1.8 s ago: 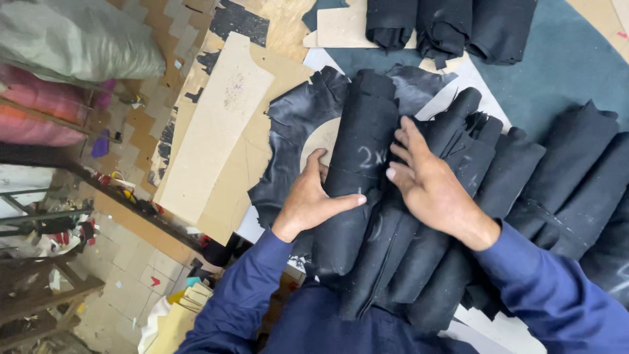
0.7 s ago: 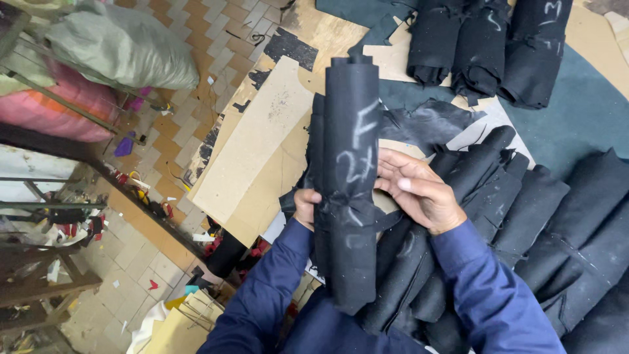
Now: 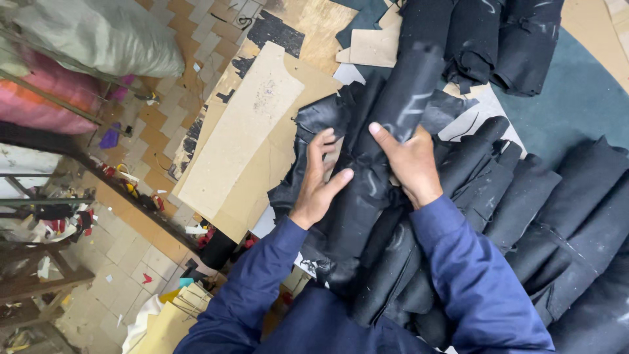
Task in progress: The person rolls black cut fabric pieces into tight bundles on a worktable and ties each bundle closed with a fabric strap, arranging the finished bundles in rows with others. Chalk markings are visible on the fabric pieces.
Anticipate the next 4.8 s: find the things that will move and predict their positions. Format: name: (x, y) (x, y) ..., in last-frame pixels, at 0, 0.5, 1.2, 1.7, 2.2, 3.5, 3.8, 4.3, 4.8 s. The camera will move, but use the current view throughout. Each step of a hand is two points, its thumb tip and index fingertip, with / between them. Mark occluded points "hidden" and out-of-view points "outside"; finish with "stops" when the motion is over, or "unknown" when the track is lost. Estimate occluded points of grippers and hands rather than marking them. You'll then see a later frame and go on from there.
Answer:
long black fabric roll marked F 2XL 50: (383, 157) (371, 144) (369, 133) (367, 136) (402, 121) outside outside outside outside
short black fabric roll with looped strap: (352, 138) (352, 111) (350, 106) (350, 103) (367, 104) (577, 87) (577, 87) (401, 129) (407, 133)
left hand: (352, 172)/(331, 130) (379, 198)/(348, 134) (375, 200)/(350, 138) (378, 198)/(351, 141) (368, 204)/(350, 163) (571, 84)/(579, 33) (541, 53)/(555, 1) (358, 146)/(356, 127) (357, 75)/(367, 88)
right hand: (374, 128)/(387, 116) (370, 146)/(375, 140) (372, 155)/(368, 144) (378, 131)/(396, 114) (400, 112)/(407, 102) (577, 45)/outside outside (454, 159)/(464, 132) (358, 149)/(354, 125)

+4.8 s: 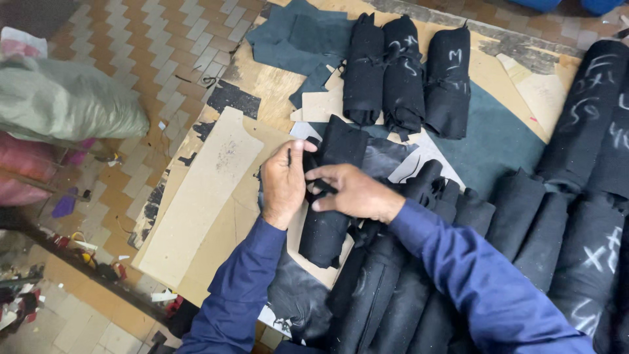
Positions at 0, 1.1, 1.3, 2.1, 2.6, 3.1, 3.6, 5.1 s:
short black fabric roll with looped strap: (332, 192) (337, 195) (329, 188) (333, 189) (330, 188) (337, 183) (298, 144) (258, 138)
black fabric roll with ragged end: (352, 275) (352, 275) (352, 275) (352, 275) (352, 275) (352, 275) (352, 275) (338, 252)
long black fabric roll marked F XL 48: (385, 265) (385, 265) (385, 265) (385, 265) (385, 265) (385, 265) (385, 265) (370, 255)
left hand: (301, 141)/(312, 150) (333, 196)/(316, 189) (332, 184)/(330, 171) (331, 167)/(332, 178) (334, 167)/(324, 181) (324, 164)/(318, 163) (311, 163)/(280, 137) (299, 244)/(277, 252)
right hand: (312, 200)/(307, 179) (342, 153)/(346, 151) (339, 183)/(329, 167) (338, 189)/(328, 173) (338, 187)/(319, 175) (362, 208)/(356, 198) (440, 298)/(439, 282) (351, 248)/(349, 231)

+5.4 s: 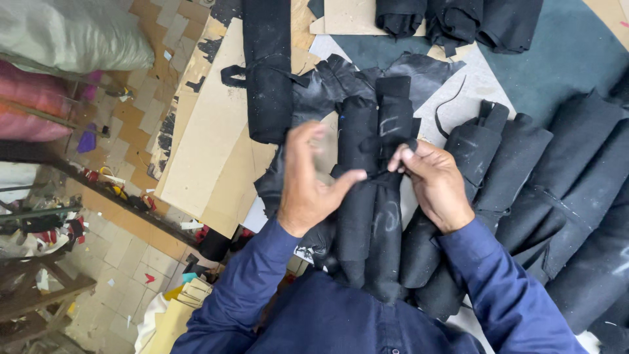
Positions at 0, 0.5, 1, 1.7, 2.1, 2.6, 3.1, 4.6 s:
black fabric roll with ragged end: (356, 187) (355, 187) (354, 186) (352, 186) (354, 187) (322, 163) (287, 126) (299, 148)
long black fabric roll marked F XL 48: (391, 187) (392, 188) (391, 186) (397, 190) (398, 190) (393, 191) outside hidden
left hand: (360, 172)/(322, 125) (367, 196)/(360, 179) (360, 193)/(350, 151) (354, 181)/(337, 185) (371, 193)/(328, 148) (337, 174)/(315, 149) (303, 148)/(266, 120) (289, 132)/(235, 105)
right hand: (404, 152)/(394, 160) (375, 172)/(377, 157) (481, 137)/(467, 146) (384, 235)/(389, 175) (467, 186)/(551, 159) (371, 214)/(415, 155) outside (318, 85)/(356, 51)

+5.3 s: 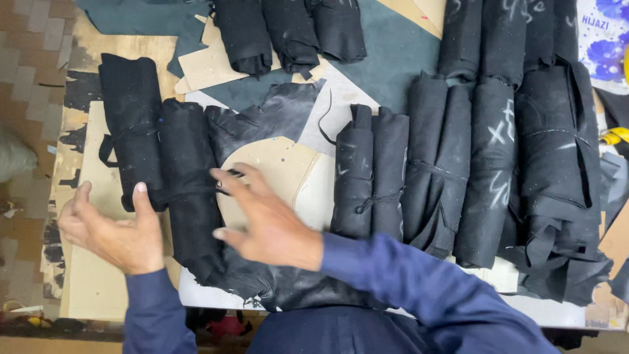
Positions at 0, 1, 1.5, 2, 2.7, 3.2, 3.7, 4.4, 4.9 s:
black fabric roll marked L: (354, 187) (318, 210) (318, 207) (322, 202) (322, 197) (320, 198) (321, 199) (319, 203) (321, 196)
slim black fabric roll: (389, 187) (357, 211) (356, 205) (356, 199) (361, 196) (359, 199) (360, 201) (360, 201) (361, 208)
left hand: (138, 187)/(92, 184) (337, 215)/(333, 200) (334, 214)/(332, 205) (337, 211)/(334, 203) (341, 208)/(335, 198) (333, 192)/(333, 192) (334, 196)/(334, 194) (240, 187)/(253, 190) (338, 220)/(309, 185)
right hand: (226, 233)/(222, 167) (347, 230)/(350, 225) (345, 207)/(343, 198) (358, 207)/(347, 202) (354, 190)/(354, 186) (350, 209)/(356, 196) (360, 179)/(358, 182) (354, 208)/(363, 195) (347, 250)/(371, 207)

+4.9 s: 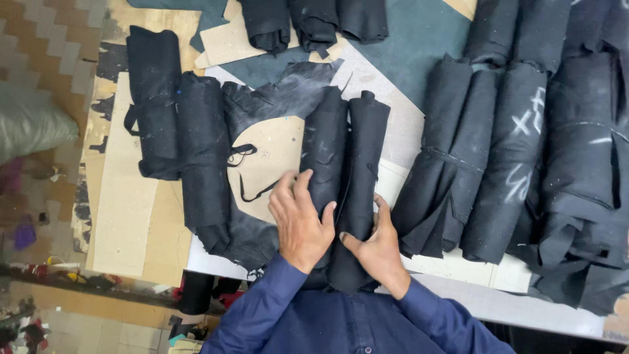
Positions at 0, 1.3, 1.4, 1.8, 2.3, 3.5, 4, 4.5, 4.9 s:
black fabric roll marked L: (320, 177) (323, 180) (319, 181) (320, 180) (322, 181) (309, 180) (249, 145) stops
short black fabric roll marked F 2XL 50: (470, 159) (470, 159) (470, 159) (470, 159) (470, 159) (470, 159) (470, 159) (469, 173) (383, 165)
plain black fabric roll: (434, 152) (434, 152) (434, 152) (434, 152) (434, 152) (434, 152) (434, 152) (439, 167) (340, 165)
left hand: (336, 202)/(308, 165) (329, 173)/(287, 142) (321, 183)/(282, 155) (324, 192)/(303, 173) (326, 196)/(299, 195) (312, 188)/(296, 182) (265, 152)/(231, 132) (449, 177)/(436, 144) (345, 180)/(344, 136)

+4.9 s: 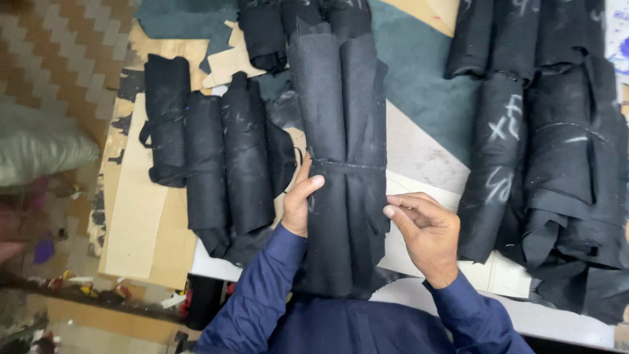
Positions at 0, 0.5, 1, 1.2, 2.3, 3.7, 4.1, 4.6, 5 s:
short black fabric roll marked F 2XL 50: (366, 165) (363, 183) (361, 181) (361, 180) (347, 181) (352, 173) (352, 173) (347, 184) (345, 183)
plain black fabric roll: (324, 165) (397, 182) (397, 184) (397, 181) (400, 182) hidden (599, 19) hidden hidden
left hand: (326, 176)/(327, 139) (368, 201)/(344, 153) (375, 192)/(369, 166) (377, 192)/(370, 168) (364, 203)/(322, 164) (418, 171)/(411, 139) (322, 200)/(321, 171) (302, 192)/(292, 174) (342, 183)/(340, 177)
right hand: (385, 214)/(391, 188) (394, 216)/(405, 181) (397, 183)/(398, 175) (405, 181)/(404, 190) (397, 204)/(421, 171) unknown

